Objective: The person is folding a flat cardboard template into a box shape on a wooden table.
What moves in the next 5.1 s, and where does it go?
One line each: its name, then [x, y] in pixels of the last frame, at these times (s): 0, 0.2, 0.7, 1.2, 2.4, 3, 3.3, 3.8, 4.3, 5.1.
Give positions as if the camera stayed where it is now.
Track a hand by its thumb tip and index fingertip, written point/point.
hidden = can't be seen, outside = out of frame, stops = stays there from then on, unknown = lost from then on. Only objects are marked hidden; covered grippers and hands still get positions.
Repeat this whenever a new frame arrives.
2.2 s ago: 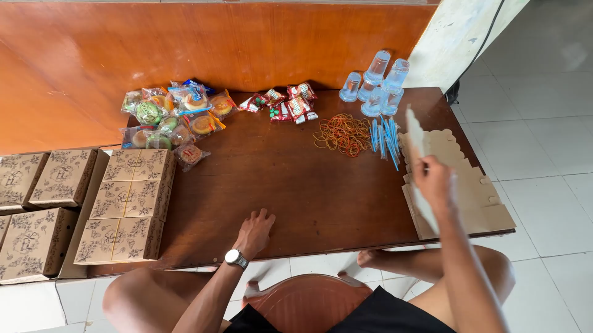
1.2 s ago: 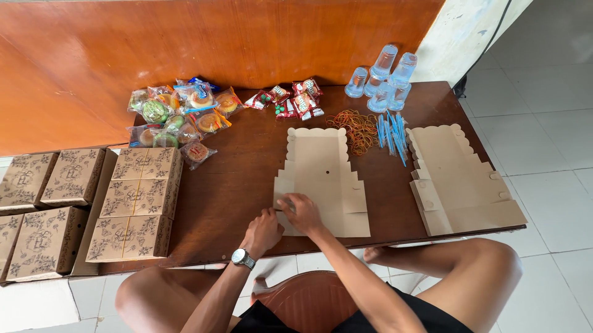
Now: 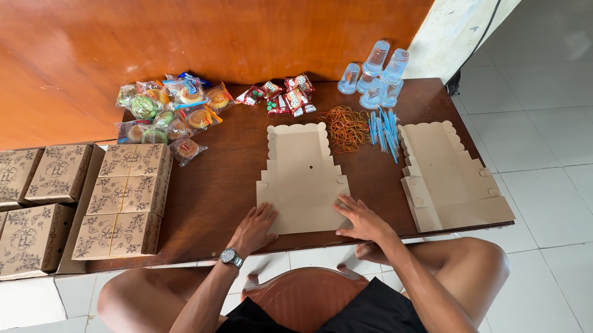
left hand: [275, 237]/[276, 213] [275, 233]/[273, 213] [274, 217]/[273, 211] [266, 203]/[267, 202] [287, 224]/[294, 206] stops
right hand: [335, 233]/[334, 205] [336, 231]/[334, 206] [340, 211]/[336, 207] [341, 196]/[343, 190] [339, 196]/[345, 184] [338, 198]/[342, 190] [337, 199]/[336, 190] [323, 211]/[321, 204] [309, 229]/[304, 210] [315, 227]/[315, 210]

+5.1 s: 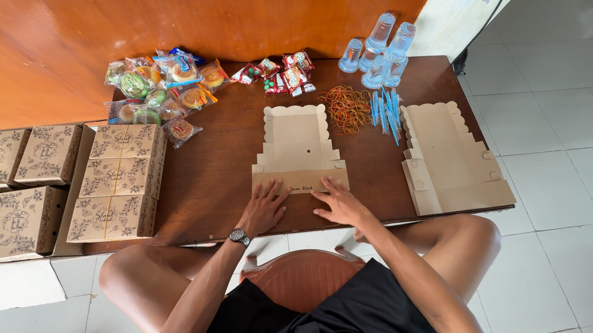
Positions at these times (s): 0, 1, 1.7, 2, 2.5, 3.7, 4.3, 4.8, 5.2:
left hand: [284, 207]/[291, 189] [285, 211]/[299, 194] [278, 207]/[287, 197] [271, 207]/[279, 198] [264, 207]/[271, 199] [264, 205]/[271, 197] [264, 200]/[264, 189] [261, 200]/[263, 186] [267, 203]/[265, 187]
right hand: [313, 211]/[313, 194] [327, 205]/[327, 193] [328, 203]/[327, 193] [328, 203]/[327, 193] [318, 201]/[320, 192] [309, 210]/[307, 194] [338, 197]/[340, 191] [335, 198]/[334, 185] [333, 198]/[332, 187]

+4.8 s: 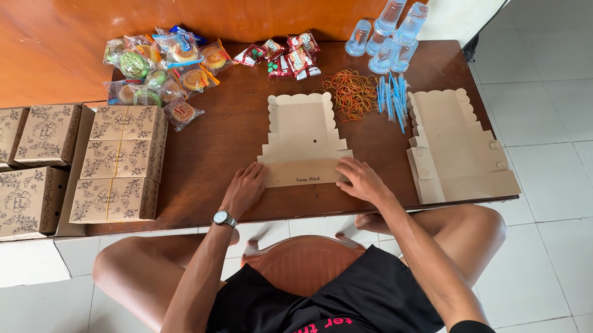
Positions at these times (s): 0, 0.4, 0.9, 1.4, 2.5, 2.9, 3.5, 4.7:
brown cardboard box template: [304, 147] [303, 149] [302, 148] [299, 148] [296, 155] stops
left hand: [264, 184]/[266, 170] [269, 187]/[267, 172] [266, 187]/[266, 172] [261, 180]/[262, 177] [257, 172]/[246, 159] [261, 174]/[258, 160] [268, 182]/[275, 171] [305, 202]/[305, 181]
right hand: [338, 184]/[337, 170] [337, 184]/[336, 173] [338, 177]/[335, 171] [339, 167]/[338, 165] [345, 164]/[351, 145] [343, 168]/[347, 150] [343, 168]/[344, 154] [319, 183]/[319, 166]

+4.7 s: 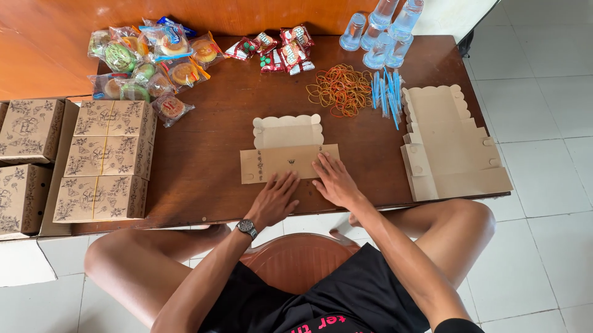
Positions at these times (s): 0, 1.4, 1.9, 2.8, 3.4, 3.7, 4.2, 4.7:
left hand: [299, 201]/[300, 180] [258, 197]/[258, 183] [257, 197]/[258, 182] [260, 193]/[260, 182] [266, 180]/[265, 176] stops
right hand: [313, 181]/[313, 164] [289, 188]/[282, 172] [275, 201]/[275, 182] [325, 184]/[331, 178] [316, 172]/[302, 153] [301, 169]/[298, 142] [301, 169]/[285, 115] [303, 169]/[287, 126]

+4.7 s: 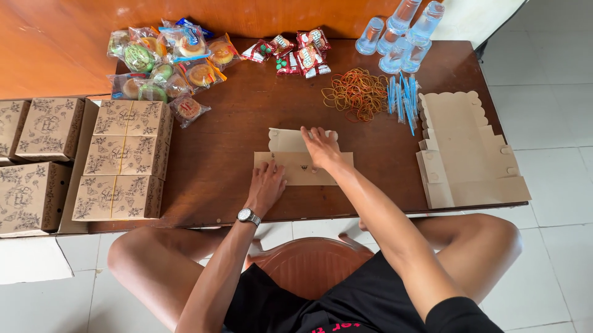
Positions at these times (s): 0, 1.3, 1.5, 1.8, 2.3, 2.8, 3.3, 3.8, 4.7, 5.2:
left hand: [283, 182]/[281, 175] [298, 156]/[303, 137] [298, 153]/[303, 136] [297, 154]/[300, 135] [279, 157]/[282, 133] [280, 157]/[282, 137] [277, 156]/[282, 137] [276, 156]/[282, 136] [278, 171]/[282, 138] [287, 183]/[281, 139]
right hand: [317, 173]/[303, 130] [311, 176]/[306, 141] [312, 177]/[306, 141] [312, 176]/[307, 141] [313, 174]/[308, 142] [297, 163]/[283, 142] [315, 175]/[307, 135] [315, 174]/[328, 135] [306, 140]/[305, 133] [310, 138]/[309, 131]

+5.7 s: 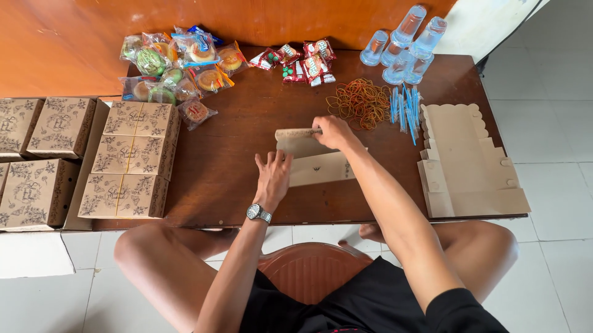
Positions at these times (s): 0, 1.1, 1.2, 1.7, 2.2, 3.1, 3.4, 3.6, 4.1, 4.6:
brown cardboard box template: [314, 160] [317, 173] stops
left hand: [279, 175]/[289, 163] [303, 206]/[301, 187] [302, 207]/[301, 188] [310, 184]/[305, 178] [311, 164]/[305, 147] [299, 177]/[293, 147] [306, 169]/[293, 147] [308, 167]/[293, 146] [311, 165]/[294, 146] [317, 165]/[307, 145]
right hand: [314, 135]/[314, 129] [319, 175]/[317, 169] [318, 177]/[317, 170] [319, 179]/[316, 170] [318, 180]/[316, 170] [289, 167]/[297, 150] [296, 161]/[305, 146] [306, 161]/[317, 145] [321, 162]/[332, 145] [322, 165]/[333, 148]

